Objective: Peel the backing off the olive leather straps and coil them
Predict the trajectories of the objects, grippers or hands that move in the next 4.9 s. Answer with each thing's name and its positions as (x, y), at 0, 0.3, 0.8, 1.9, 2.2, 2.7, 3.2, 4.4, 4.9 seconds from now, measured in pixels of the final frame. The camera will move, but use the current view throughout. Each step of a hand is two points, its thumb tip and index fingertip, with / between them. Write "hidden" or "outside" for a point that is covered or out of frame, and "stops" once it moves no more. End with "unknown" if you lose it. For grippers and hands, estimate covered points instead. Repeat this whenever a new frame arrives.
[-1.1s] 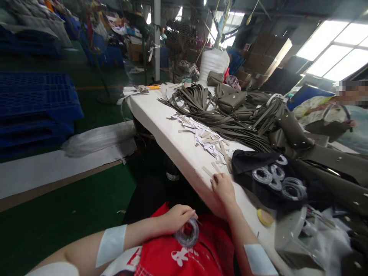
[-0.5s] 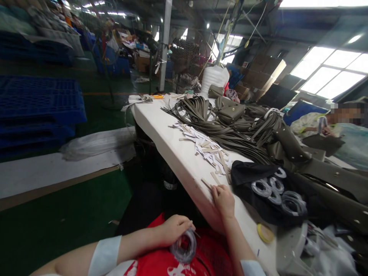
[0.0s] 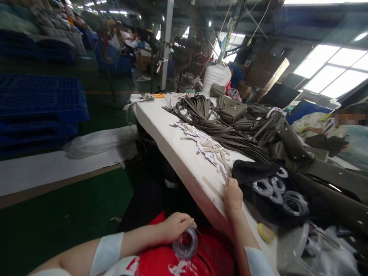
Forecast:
coil of clear plastic strip: (185, 243) (186, 242) (185, 243) (188, 247) (186, 246) (188, 249) (187, 248) (206, 222) (207, 223)
small white and tan paper strip: (224, 176) (198, 210) (191, 230) (198, 225) (194, 224) (195, 229) (193, 233) (219, 217) (220, 218)
left hand: (196, 219)/(195, 229) (196, 218)/(196, 229) (194, 219)/(196, 229) (198, 230)/(197, 234) (193, 223)/(192, 232) (194, 231)/(193, 223) (197, 243)/(193, 235) (221, 216)/(217, 212) (223, 216)/(218, 214)
right hand: (228, 182)/(225, 181) (208, 214)/(210, 220) (192, 240)/(194, 244) (193, 220)/(191, 225) (195, 221)/(194, 226) (195, 229)/(196, 230) (196, 231)/(197, 235) (328, 270)/(325, 268) outside

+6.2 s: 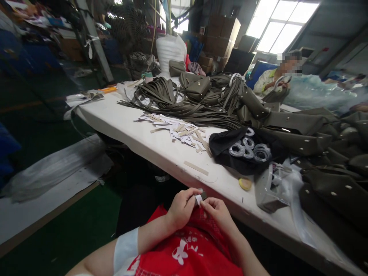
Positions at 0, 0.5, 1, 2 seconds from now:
coil of clear plastic strip: (198, 199) (193, 189) (201, 187) (261, 146)
left hand: (196, 196)/(202, 194) (196, 196)/(200, 192) (201, 202)/(207, 196) (178, 145)/(176, 151)
right hand: (201, 200)/(203, 210) (198, 200)/(197, 207) (206, 201)/(200, 190) (268, 135)/(268, 135)

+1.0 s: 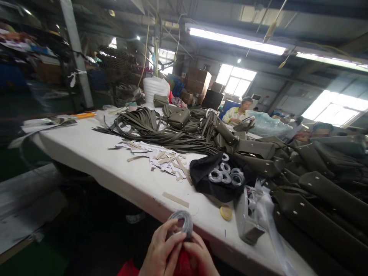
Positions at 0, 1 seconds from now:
coil of clear plastic strip: (180, 225) (236, 171)
left hand: (179, 247)/(185, 236) (157, 175)/(154, 182)
right hand: (183, 243)/(178, 229) (239, 161)/(239, 161)

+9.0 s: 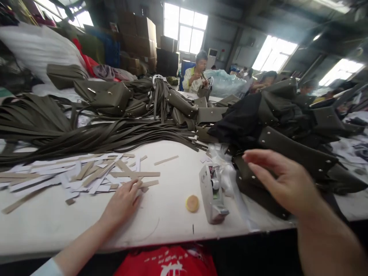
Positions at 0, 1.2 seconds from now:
bundle of long translucent plastic strips: (230, 176) (244, 194)
left hand: (138, 193)/(142, 183) (157, 207)/(160, 198)
right hand: (249, 169)/(245, 159) (247, 216)/(240, 223)

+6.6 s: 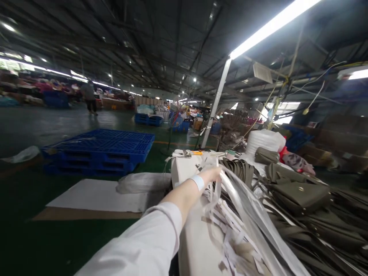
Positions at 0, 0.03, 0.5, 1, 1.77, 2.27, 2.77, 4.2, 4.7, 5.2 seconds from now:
bundle of long translucent plastic strips: (253, 215) (252, 214) (267, 247) outside outside stops
single long translucent plastic strip: hidden hidden hidden (230, 226) outside outside outside outside outside outside

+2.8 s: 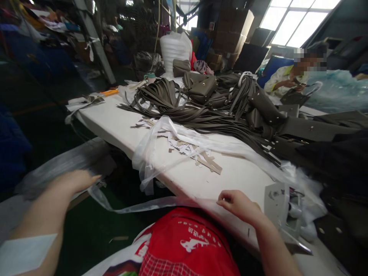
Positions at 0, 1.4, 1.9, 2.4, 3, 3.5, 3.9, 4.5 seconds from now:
single long translucent plastic strip: (158, 204) (182, 187) (195, 177) (174, 168) (217, 180) (216, 183) (204, 185) (202, 189)
small yellow disc: hidden (254, 208) (254, 208) (254, 208) (251, 207) (234, 197) hidden hidden
left hand: (112, 165)/(98, 168) (180, 160)/(182, 165) unknown
right hand: (219, 202)/(220, 206) (201, 168)/(201, 171) (229, 154)/(227, 153) (198, 171)/(190, 182) (241, 207)/(246, 201) (233, 200)/(235, 190) (213, 186)/(212, 190) (204, 188)/(206, 191)

